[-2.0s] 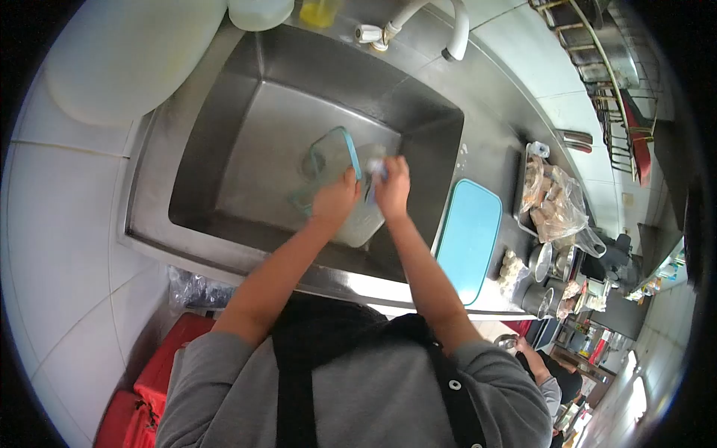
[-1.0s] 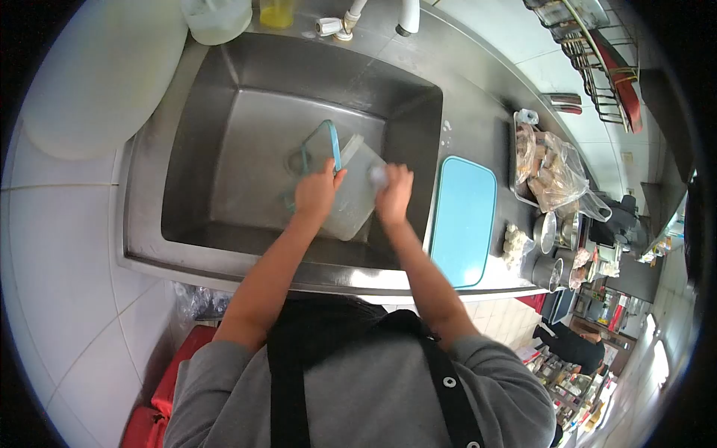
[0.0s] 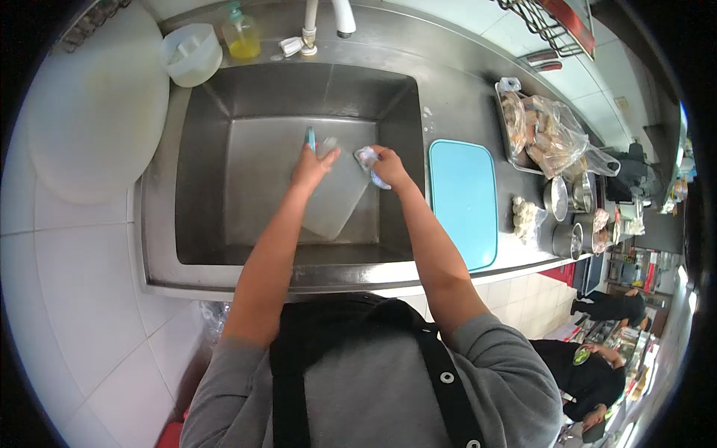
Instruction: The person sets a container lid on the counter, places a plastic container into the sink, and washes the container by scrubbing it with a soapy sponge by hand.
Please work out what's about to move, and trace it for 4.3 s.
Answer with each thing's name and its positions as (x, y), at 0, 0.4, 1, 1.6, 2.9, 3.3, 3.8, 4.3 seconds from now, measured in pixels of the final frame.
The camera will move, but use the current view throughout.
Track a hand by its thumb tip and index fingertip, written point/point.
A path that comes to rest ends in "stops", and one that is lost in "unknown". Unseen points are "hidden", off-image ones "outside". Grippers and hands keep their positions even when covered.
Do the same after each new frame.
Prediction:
blue and white soapy sponge: (370, 162) (382, 162) (372, 163) (324, 196) (322, 172) (331, 166) (331, 169) (349, 154)
left hand: (335, 149)/(317, 144) (325, 186)/(320, 186) (300, 192)/(288, 201) (301, 191)/(286, 202) (302, 197)/(287, 205) stops
right hand: (365, 159)/(365, 153) (377, 159)/(379, 151) (372, 171)/(371, 158) (331, 199)/(331, 180) (327, 178)/(323, 166) (335, 171)/(333, 159) (337, 173)/(335, 160) (358, 159)/(354, 146)

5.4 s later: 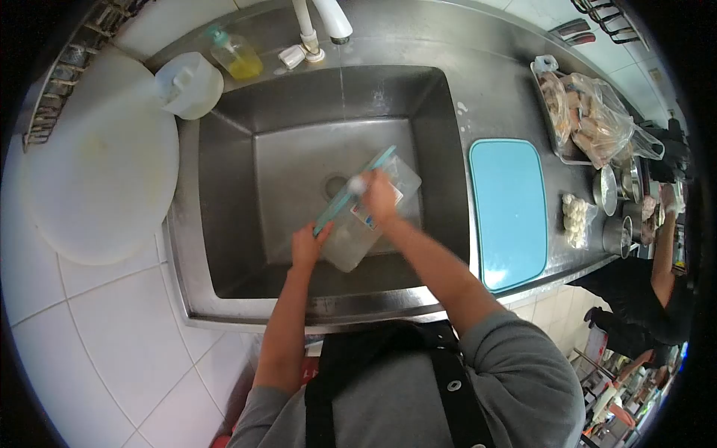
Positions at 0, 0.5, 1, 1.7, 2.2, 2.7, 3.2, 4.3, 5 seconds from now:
clear plastic container with teal rim: (365, 211) (358, 223) (352, 218) (361, 220) (362, 220) (362, 218) (365, 223) (357, 243) (356, 248)
blue and white soapy sponge: (357, 186) (377, 172) (361, 183) (349, 199) (363, 189) (356, 193) (352, 203) (354, 222) (350, 228)
left hand: (332, 224)/(316, 230) (343, 228)/(326, 230) (315, 203)/(318, 209) (330, 201)/(330, 213) (327, 195)/(330, 206) (327, 198)/(331, 210) (331, 197)/(334, 208) (334, 209)/(328, 226) (327, 215)/(322, 230)
right hand: (367, 191)/(362, 179) (385, 178)/(380, 164) (364, 190)/(362, 174) (353, 195)/(354, 180) (363, 195)/(364, 182) (364, 196)/(364, 181) (359, 201)/(354, 187) (350, 226)/(347, 213) (347, 228)/(340, 215)

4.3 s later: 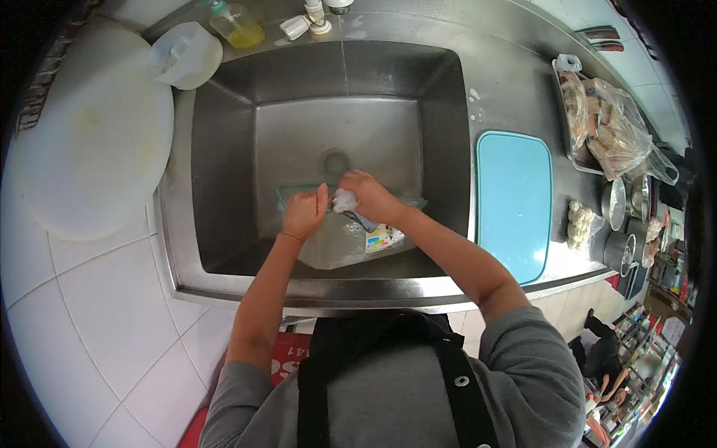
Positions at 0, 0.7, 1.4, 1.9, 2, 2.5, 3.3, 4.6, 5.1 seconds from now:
clear plastic container with teal rim: (348, 226) (347, 231) (340, 232) (321, 223) (309, 218) (281, 201) (362, 213) (349, 227) (346, 230)
blue and white soapy sponge: (346, 205) (343, 209) (327, 216) (246, 89) (168, 63) (183, 49) (364, 157) (407, 203) (404, 208)
left hand: (326, 189)/(320, 206) (319, 194)/(313, 210) (309, 197)/(306, 212) (283, 192)/(286, 205) (274, 191)/(279, 203) (276, 187)/(272, 187) (359, 186)/(346, 176) (380, 181)/(364, 196) (377, 188)/(362, 202)
right hand: (342, 208)/(340, 195) (339, 210)/(333, 196) (329, 212)/(318, 204) (251, 79)/(232, 76) (173, 53)/(156, 55) (189, 51)/(187, 36) (361, 157)/(366, 142) (407, 203)/(411, 191) (398, 198)/(405, 199)

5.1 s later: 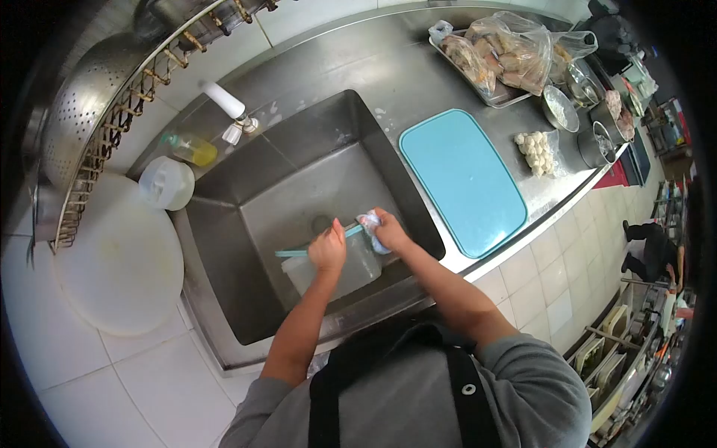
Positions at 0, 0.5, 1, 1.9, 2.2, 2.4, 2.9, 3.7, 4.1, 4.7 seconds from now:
blue and white soapy sponge: (371, 227) (363, 236) (357, 236) (356, 229) (357, 233) (356, 232) (358, 228) (362, 233) stops
left hand: (339, 221)/(335, 238) (336, 228)/(332, 244) (332, 227)/(330, 242) (328, 225)/(326, 242) (326, 224)/(325, 241) (326, 223)/(325, 240) (325, 221)/(324, 238) (326, 222)/(325, 239) (329, 221)/(327, 237) (345, 238)/(343, 228)

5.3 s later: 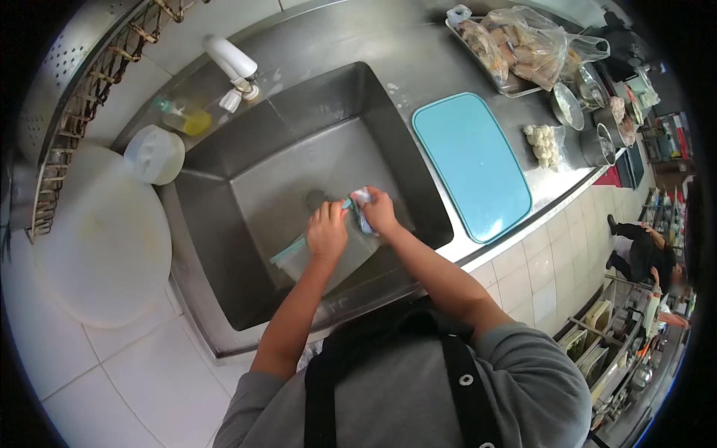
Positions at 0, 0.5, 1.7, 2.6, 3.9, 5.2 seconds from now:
clear plastic container with teal rim: (326, 246) (326, 248) (325, 249) (324, 248) (322, 244) (358, 187)
blue and white soapy sponge: (361, 206) (366, 207) (356, 209) (356, 209) (354, 219) (335, 224)
left hand: (346, 211)/(341, 204) (344, 213)/(341, 206) (341, 212)/(338, 204) (342, 212)/(338, 204) (302, 258)/(289, 247) (347, 234)/(339, 227)
right hand: (354, 197)/(359, 196) (358, 197)/(359, 198) (350, 198)/(353, 199) (349, 200)/(353, 199) (350, 216)/(360, 205) (338, 222)/(333, 211)

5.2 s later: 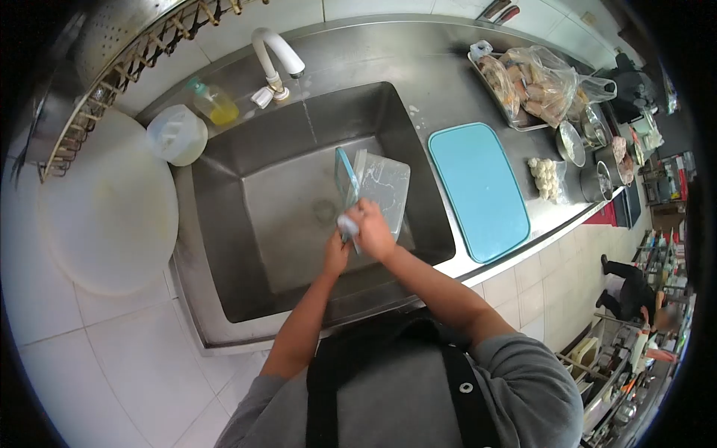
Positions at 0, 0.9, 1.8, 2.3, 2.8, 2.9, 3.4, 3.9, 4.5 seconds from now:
blue and white soapy sponge: (347, 227) (356, 203) (353, 201) (351, 226) (345, 228) (351, 197) (350, 197) (347, 229) (350, 224)
right hand: (351, 226)/(347, 215) (356, 206)/(362, 196) (353, 202)/(360, 192) (349, 221)/(362, 212) (347, 225)/(355, 213) (349, 198)/(360, 189) (347, 200)/(359, 192) (344, 224)/(352, 212) (352, 230)/(349, 212)

